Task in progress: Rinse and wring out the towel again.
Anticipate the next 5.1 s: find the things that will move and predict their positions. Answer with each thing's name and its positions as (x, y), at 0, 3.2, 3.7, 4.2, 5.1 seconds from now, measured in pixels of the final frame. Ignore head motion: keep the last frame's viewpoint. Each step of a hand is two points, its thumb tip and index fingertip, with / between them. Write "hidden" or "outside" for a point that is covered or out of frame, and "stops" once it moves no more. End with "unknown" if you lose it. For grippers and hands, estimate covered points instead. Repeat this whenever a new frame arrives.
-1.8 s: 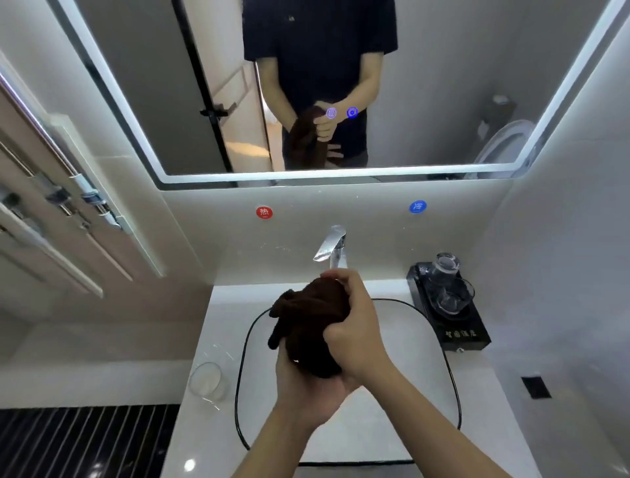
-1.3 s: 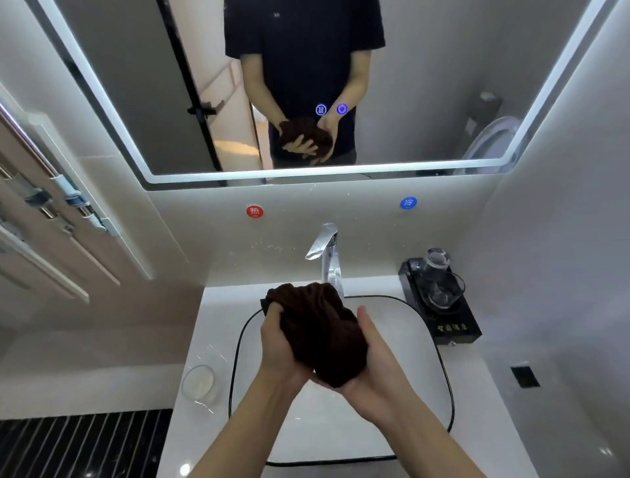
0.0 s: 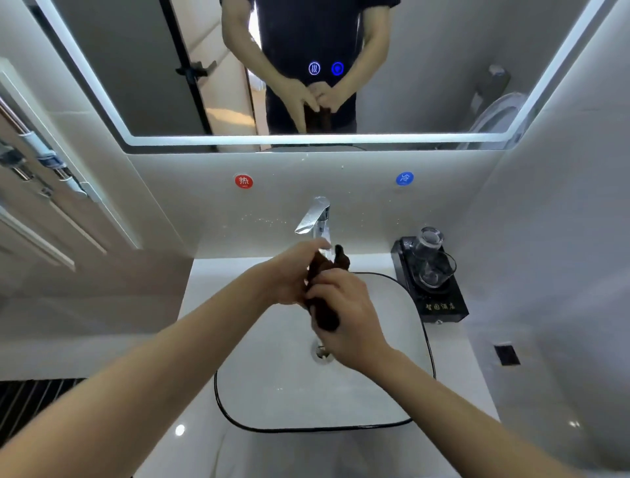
dark brown towel: (325, 286) hidden hidden (349, 285) (417, 139)

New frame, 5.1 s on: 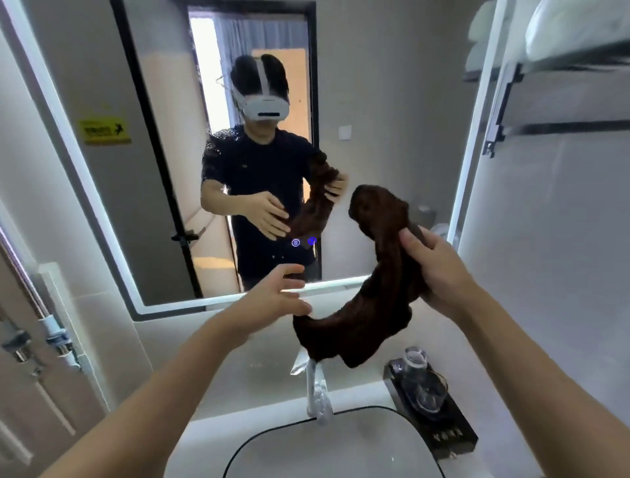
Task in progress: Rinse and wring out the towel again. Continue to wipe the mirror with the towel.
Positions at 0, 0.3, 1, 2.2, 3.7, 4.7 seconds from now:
dark brown towel: (379, 296) (371, 263) (403, 211) (381, 161) outside (443, 91)
left hand: (312, 310)/(309, 271) (341, 220)/(341, 205) (333, 160)/(349, 153) (349, 53)/outside (336, 61)/outside (341, 54)/outside
right hand: (394, 234)/(383, 233) (347, 224)/(353, 212) (452, 108)/(435, 101) (366, 146)/(362, 120) outside (415, 20)/outside

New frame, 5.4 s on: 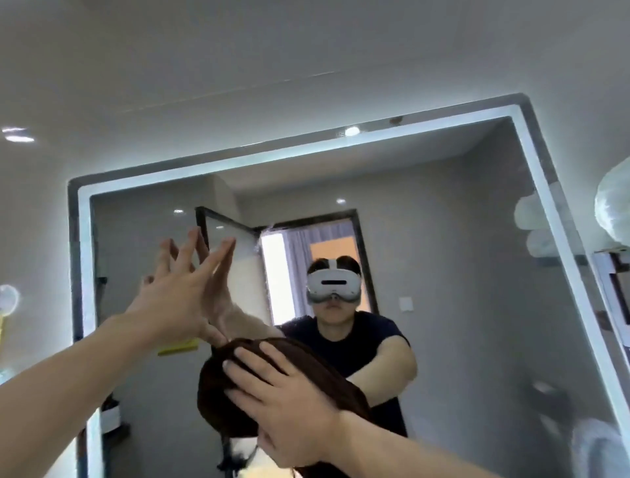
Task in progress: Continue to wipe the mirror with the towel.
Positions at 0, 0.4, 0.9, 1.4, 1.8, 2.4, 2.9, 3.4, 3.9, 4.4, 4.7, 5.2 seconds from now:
dark brown towel: (285, 389) (406, 294) (240, 338) (268, 250) (156, 294) (168, 312) outside (251, 440) outside outside outside outside
left hand: (234, 336)/(229, 229) (195, 333)/(201, 227) (126, 348)/(114, 240) (130, 343)/(115, 241) (126, 333)/(102, 244) (23, 266)/(49, 249) (173, 326)/(179, 279) (173, 322)/(176, 277) (189, 344)/(191, 290) (275, 422)/(294, 376) stops
right hand: (263, 424)/(233, 387) (360, 221)/(354, 188) (176, 331)/(153, 293) (208, 191)/(204, 154) (78, 244)/(61, 234) (76, 265)/(74, 249) outside (238, 346)/(258, 313) outside outside outside outside

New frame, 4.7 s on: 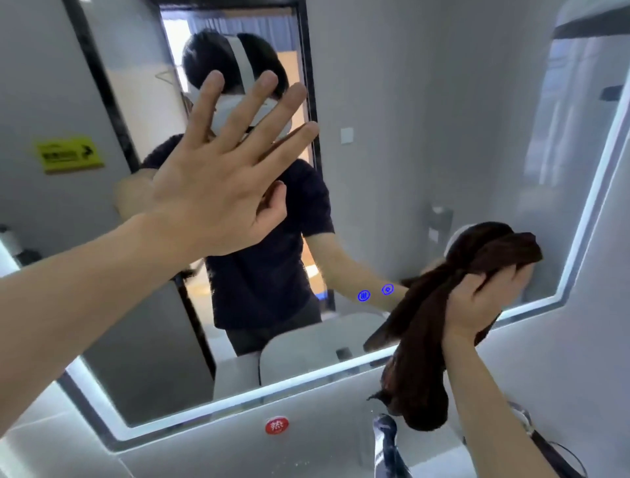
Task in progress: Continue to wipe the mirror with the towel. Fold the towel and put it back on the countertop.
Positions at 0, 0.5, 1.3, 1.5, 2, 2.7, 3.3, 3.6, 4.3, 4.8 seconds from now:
dark brown towel: (438, 315) (257, 402) (468, 334) (500, 317) (503, 295) (438, 298) (422, 416) outside outside outside
left hand: (279, 175)/(305, 112) (281, 179)/(308, 113) (282, 178)/(308, 112) (280, 177)/(307, 112) (279, 178)/(306, 111) (278, 177)/(303, 113) (279, 181)/(303, 115) (283, 184)/(310, 119) outside outside
right hand: (483, 270)/(511, 248) (199, 416)/(184, 406) (514, 296)/(538, 276) (560, 278)/(585, 274) (587, 242)/(607, 246) (439, 255)/(440, 225) (414, 402)/(422, 338) outside/(481, 381) outside outside

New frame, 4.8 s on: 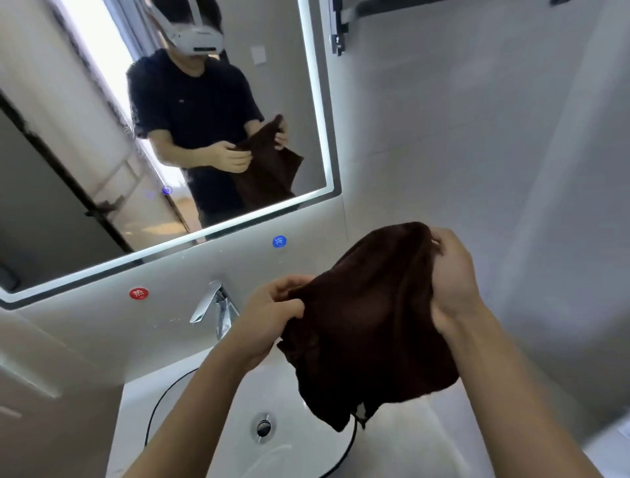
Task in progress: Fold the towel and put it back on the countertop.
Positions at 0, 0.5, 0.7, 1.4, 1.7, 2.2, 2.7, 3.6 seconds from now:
dark brown towel: (369, 320) (418, 312) (432, 331) (468, 469) outside (477, 394) (408, 371) (416, 418)
left hand: (300, 317)/(323, 291) (307, 296)/(316, 293) (322, 273)/(323, 278) (337, 377)/(332, 389) (410, 383)/(422, 391) (467, 387)/(467, 356) (363, 346)/(368, 330) (375, 399)/(377, 378)
right hand: (416, 234)/(425, 253) (489, 228)/(476, 230) (530, 242)/(525, 252) (563, 366)/(610, 382) (503, 426)/(497, 413) (511, 356)/(492, 321) (409, 311)/(414, 311) (425, 362)/(416, 360)

